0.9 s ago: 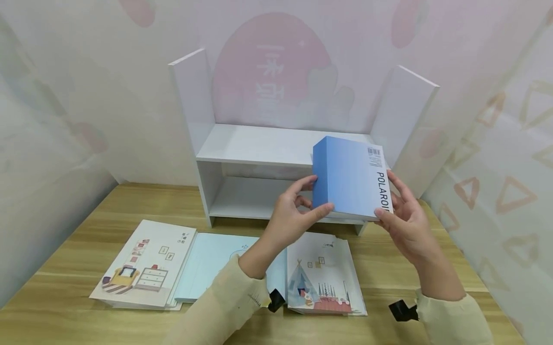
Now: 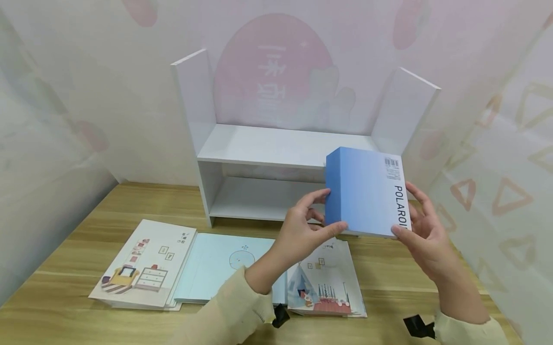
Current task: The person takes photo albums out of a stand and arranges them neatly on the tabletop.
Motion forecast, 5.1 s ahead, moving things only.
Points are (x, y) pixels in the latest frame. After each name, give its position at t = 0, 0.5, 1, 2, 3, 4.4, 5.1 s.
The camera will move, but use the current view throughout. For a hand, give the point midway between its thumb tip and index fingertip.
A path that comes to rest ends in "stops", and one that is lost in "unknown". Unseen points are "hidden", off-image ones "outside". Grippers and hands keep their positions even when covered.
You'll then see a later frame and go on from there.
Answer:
blue Polaroid photo album: (368, 192) (375, 202) (383, 213) (387, 229) (391, 248) (390, 267) (386, 270)
left hand: (328, 206) (336, 217) (344, 229) (352, 243) (357, 262) (358, 282) (357, 285)
right hand: (392, 206) (399, 215) (406, 226) (410, 238) (413, 253) (408, 267) (404, 269)

